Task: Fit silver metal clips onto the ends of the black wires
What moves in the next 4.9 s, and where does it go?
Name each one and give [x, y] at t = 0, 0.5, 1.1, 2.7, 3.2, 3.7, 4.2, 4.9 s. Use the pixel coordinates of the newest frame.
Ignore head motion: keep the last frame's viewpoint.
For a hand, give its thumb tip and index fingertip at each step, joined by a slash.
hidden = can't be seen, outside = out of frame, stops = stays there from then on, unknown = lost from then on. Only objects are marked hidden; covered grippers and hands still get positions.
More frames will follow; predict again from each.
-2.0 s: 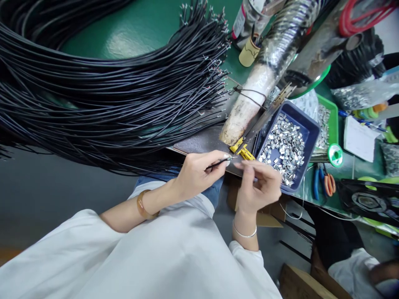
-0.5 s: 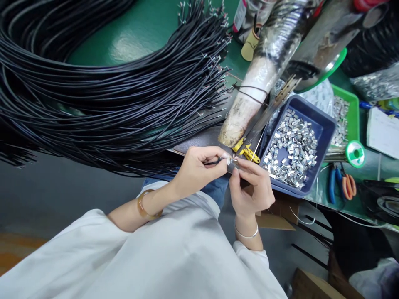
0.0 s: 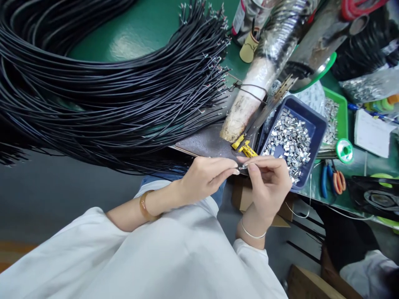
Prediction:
black wire: [236, 169] [218, 163] [214, 163] [211, 191] hidden hidden hidden hidden
silver metal clip: [243, 167] [235, 162] [236, 160] [226, 194] hidden hidden hidden hidden
black wire: hidden hidden hidden hidden [176, 103] [219, 233] [219, 160] [219, 166]
left hand: [236, 169]/[232, 177] [231, 164]/[230, 171] [229, 163]/[230, 169] [220, 192]/[221, 194] [189, 99]/[190, 98] [215, 233]/[222, 239] [237, 165]/[232, 169] [234, 166]/[232, 171]
right hand: [247, 165]/[252, 168] [241, 163]/[242, 163] [242, 161]/[242, 161] [290, 164]/[294, 168] [278, 154]/[279, 157] [282, 154]/[283, 157] [247, 166]/[247, 168] [240, 165]/[238, 165]

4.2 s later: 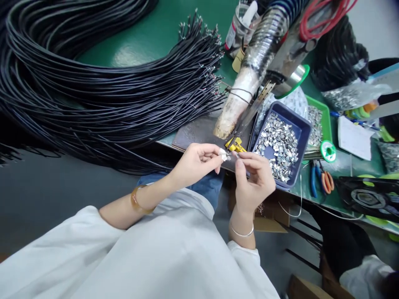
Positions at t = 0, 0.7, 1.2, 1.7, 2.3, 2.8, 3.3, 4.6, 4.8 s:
silver metal clip: [235, 154] [230, 157] [226, 156] [225, 162] [227, 156] [227, 152] [228, 149] [230, 155] [230, 155]
left hand: [229, 160]/[225, 164] [226, 161]/[225, 167] [232, 161]/[220, 165] [230, 170]/[221, 169] [223, 159]/[220, 161] [224, 152]/[223, 155] [224, 150]/[224, 154] [224, 157]/[224, 159] [220, 157]/[226, 158]
right hand: [238, 161]/[238, 163] [232, 161]/[230, 161] [228, 161]/[226, 157] [225, 163]/[225, 163] [232, 165]/[235, 163] [226, 161]/[228, 163] [228, 160]/[229, 160] [233, 157]/[235, 157] [233, 156]/[235, 157]

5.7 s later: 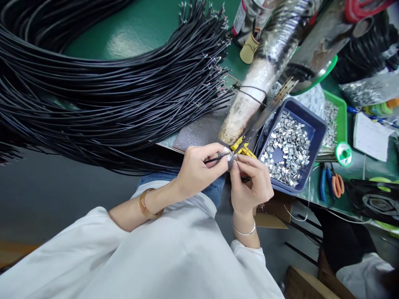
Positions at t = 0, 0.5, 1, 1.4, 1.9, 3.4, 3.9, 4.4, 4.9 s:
black wire: [214, 159] [212, 160] [208, 185] hidden hidden hidden hidden hidden hidden
silver metal clip: [234, 155] [233, 157] [222, 190] hidden hidden hidden hidden hidden hidden
black wire: hidden hidden hidden hidden [168, 124] [216, 164] [214, 168] [210, 159] [214, 157]
left hand: [228, 157]/[227, 164] [227, 158]/[230, 163] [215, 188]/[218, 193] [194, 117]/[194, 107] [176, 122]/[182, 118] [230, 165]/[230, 167] [228, 168]/[224, 177] [228, 165]/[226, 168] [232, 160]/[229, 163]
right hand: [232, 163]/[235, 163] [232, 165]/[234, 167] [308, 190]/[327, 184] [272, 157]/[273, 159] [271, 160]/[274, 163] [236, 166]/[234, 165] [232, 167]/[231, 170] [237, 173]/[238, 172] [233, 167]/[235, 169]

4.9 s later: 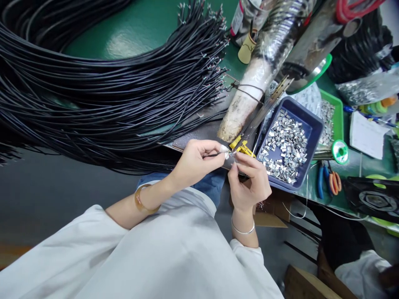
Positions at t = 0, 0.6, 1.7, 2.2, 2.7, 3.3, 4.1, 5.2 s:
left hand: [231, 157]/[228, 160] [230, 156]/[231, 160] [229, 157]/[227, 161] [228, 158]/[227, 162] [227, 164]/[232, 167] [228, 157]/[227, 163] [230, 157]/[230, 160] [190, 112]/[179, 111]
right hand: [232, 164]/[234, 166] [233, 162]/[235, 163] [233, 160]/[234, 160] [234, 163]/[237, 164] [230, 165]/[231, 164] [233, 165]/[235, 167] [233, 164]/[236, 166] [278, 153]/[278, 156]

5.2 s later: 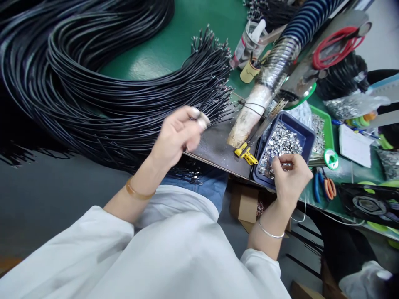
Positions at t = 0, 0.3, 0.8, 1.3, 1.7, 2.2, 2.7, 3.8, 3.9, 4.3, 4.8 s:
black wire: [198, 121] [222, 161] [222, 163] [232, 163] [223, 167] [222, 164] [223, 161] stops
silver metal clip: hidden [262, 172] [241, 160] [239, 164] [239, 164] [242, 166] [241, 162] [241, 157] stops
left hand: [211, 123]/[199, 122] [242, 168]/[236, 167] [239, 166]/[238, 167] [233, 165]/[238, 163] [236, 167]/[234, 172] [239, 169]/[234, 172] [241, 166]/[238, 168] [237, 160]/[237, 160] stops
right hand: [278, 158]/[278, 161] [263, 168]/[270, 177] [244, 165]/[243, 165] [240, 167]/[240, 166] [238, 167]/[238, 168] [247, 167]/[249, 170] [242, 166]/[245, 166] stops

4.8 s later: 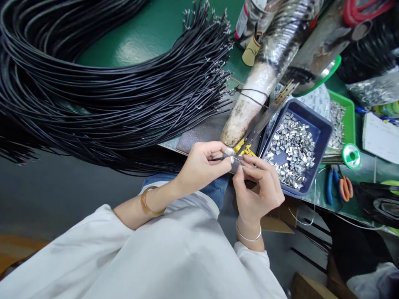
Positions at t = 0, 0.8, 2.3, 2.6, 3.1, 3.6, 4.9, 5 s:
silver metal clip: [238, 158] [237, 158] [236, 159] [237, 157] [235, 166] hidden hidden hidden
black wire: hidden hidden hidden hidden hidden [180, 110] [208, 162] [212, 163]
silver metal clip: hidden hidden hidden hidden hidden hidden [280, 171] [264, 173]
left hand: [235, 162]/[232, 161] [234, 163]/[230, 162] [234, 161]/[230, 166] [232, 158]/[231, 164] [231, 170]/[233, 175] [188, 114]/[189, 111] [228, 170]/[222, 165] [232, 171]/[229, 167]
right hand: [238, 167]/[239, 169] [238, 167]/[239, 171] [236, 164]/[236, 165] [236, 162]/[237, 163] [253, 169]/[258, 168] unknown

